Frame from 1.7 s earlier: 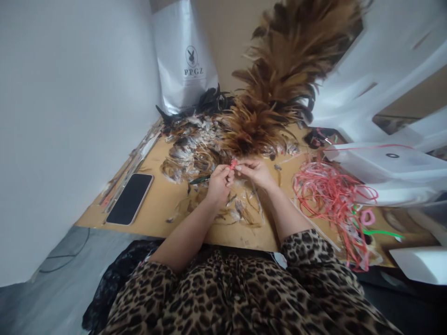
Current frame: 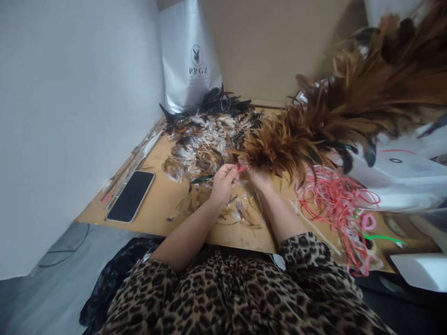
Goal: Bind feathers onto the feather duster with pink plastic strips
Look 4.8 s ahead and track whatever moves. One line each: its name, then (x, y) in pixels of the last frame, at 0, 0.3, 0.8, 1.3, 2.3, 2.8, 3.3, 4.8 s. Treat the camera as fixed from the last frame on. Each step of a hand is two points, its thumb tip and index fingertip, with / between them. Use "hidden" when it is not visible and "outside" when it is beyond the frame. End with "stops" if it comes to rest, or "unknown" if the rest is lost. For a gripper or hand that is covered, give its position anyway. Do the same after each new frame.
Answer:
brown feather duster with black tip: (342, 107) (320, 82) (314, 95) (274, 115) (252, 135) stops

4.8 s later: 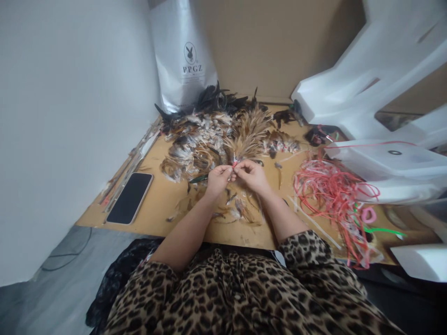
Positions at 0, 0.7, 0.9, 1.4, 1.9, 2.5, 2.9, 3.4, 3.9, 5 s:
brown feather duster with black tip: (251, 130) (249, 126) (242, 97) (223, 90) (233, 63) (240, 59) (221, 66) (196, 67) (200, 52) (221, 44)
left hand: (235, 167)/(232, 168) (233, 170)/(232, 167) (230, 167)/(230, 162) (229, 165)/(226, 160) (231, 164)/(230, 160) (234, 167)/(230, 161) (236, 168)/(232, 165) (235, 167)/(230, 166) (236, 168)/(229, 168) (237, 170)/(237, 168)
right hand: (234, 170)/(235, 172) (233, 174)/(232, 177) stops

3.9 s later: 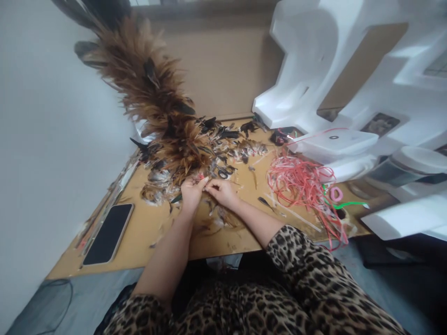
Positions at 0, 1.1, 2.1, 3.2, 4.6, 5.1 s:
brown feather duster with black tip: (154, 93) (167, 86) (165, 97) (157, 96) (187, 94) (192, 93)
black-handled scissors: (222, 171) (222, 171) (223, 169) (227, 167) (225, 156) (224, 136)
left hand: (208, 178)/(203, 179) (208, 180)/(209, 178) (204, 177)/(205, 179) (204, 177)/(206, 180) (212, 181)/(214, 182) (213, 182)/(214, 184)
right hand: (207, 188)/(206, 191) (204, 186)/(207, 189) (225, 175)/(224, 170) (227, 167)/(221, 165) (221, 161)/(223, 151) (220, 141)/(222, 134)

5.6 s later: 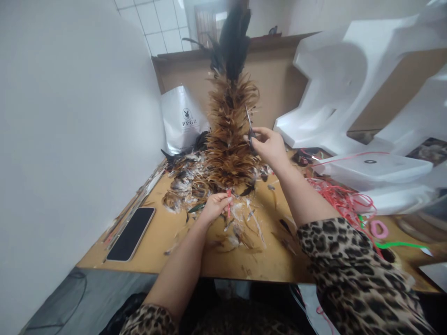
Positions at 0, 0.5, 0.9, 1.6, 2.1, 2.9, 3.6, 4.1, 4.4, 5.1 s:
brown feather duster with black tip: (231, 114) (235, 114) (237, 116) (213, 113) (218, 112) (221, 112) (226, 115) (229, 116) (228, 114) (212, 109)
black-handled scissors: (251, 131) (255, 116) (260, 107) (240, 195) (240, 173) (246, 157) (250, 137) (254, 124) (255, 115) (243, 186)
left hand: (233, 198)/(233, 203) (234, 200)/(235, 202) (233, 199)/(234, 201) (227, 193)/(230, 193) (229, 194)/(231, 195) (230, 195)/(231, 197) (231, 198)/(233, 199) (231, 197)/(232, 200) (231, 198)/(229, 200) (228, 192)/(226, 193)
right hand: (247, 138)/(249, 132) (252, 120)/(253, 117) (254, 110)/(257, 110) (238, 203)/(238, 188) (236, 179)/(237, 166) (240, 165)/(243, 156) (244, 143)/(248, 134) (250, 130)/(252, 124) (251, 122)/(252, 118) (241, 193)/(241, 180)

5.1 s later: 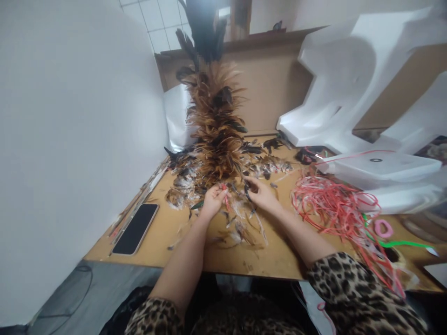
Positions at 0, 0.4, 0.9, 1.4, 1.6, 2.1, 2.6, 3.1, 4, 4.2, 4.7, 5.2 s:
brown feather duster with black tip: (215, 107) (205, 113) (192, 118) (201, 112) (203, 110) (209, 109) (219, 108) (222, 109) (206, 110) (202, 110) (207, 111) (210, 113)
black-handled scissors: (245, 184) (242, 187) (245, 192) (236, 168) (234, 165) (237, 150) (240, 137) (246, 125) (257, 163) (251, 185) (237, 176) (237, 160)
right hand: (244, 191)/(243, 178) (240, 191)/(237, 177) (246, 199)/(244, 186) (235, 177)/(235, 165) (233, 173)/(234, 164) (234, 159)/(237, 150) (236, 145)/(239, 135) (241, 131)/(242, 121) (252, 165)/(256, 151) (250, 192)/(249, 177) (238, 186)/(235, 168) (232, 164)/(236, 152)

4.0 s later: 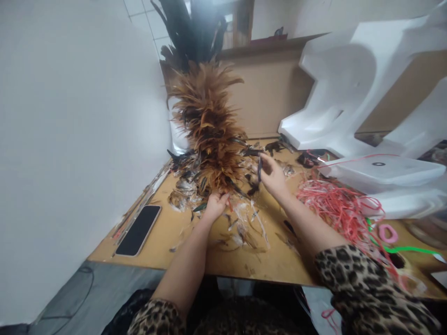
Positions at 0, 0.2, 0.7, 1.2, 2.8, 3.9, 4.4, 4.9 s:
brown feather duster with black tip: (209, 114) (205, 114) (210, 115) (213, 117) (220, 119) (195, 124) (203, 124) (207, 122)
black-handled scissors: (259, 166) (253, 188) (239, 178) (239, 163) (257, 136) (232, 178) (234, 170) (236, 159)
right hand: (254, 168)/(258, 154) (252, 195)/(251, 179) (241, 188)/(238, 171) (235, 167)/(238, 155) (248, 143)/(255, 130) (233, 186)/(232, 173) (233, 177)/(235, 166) (233, 165)/(236, 155)

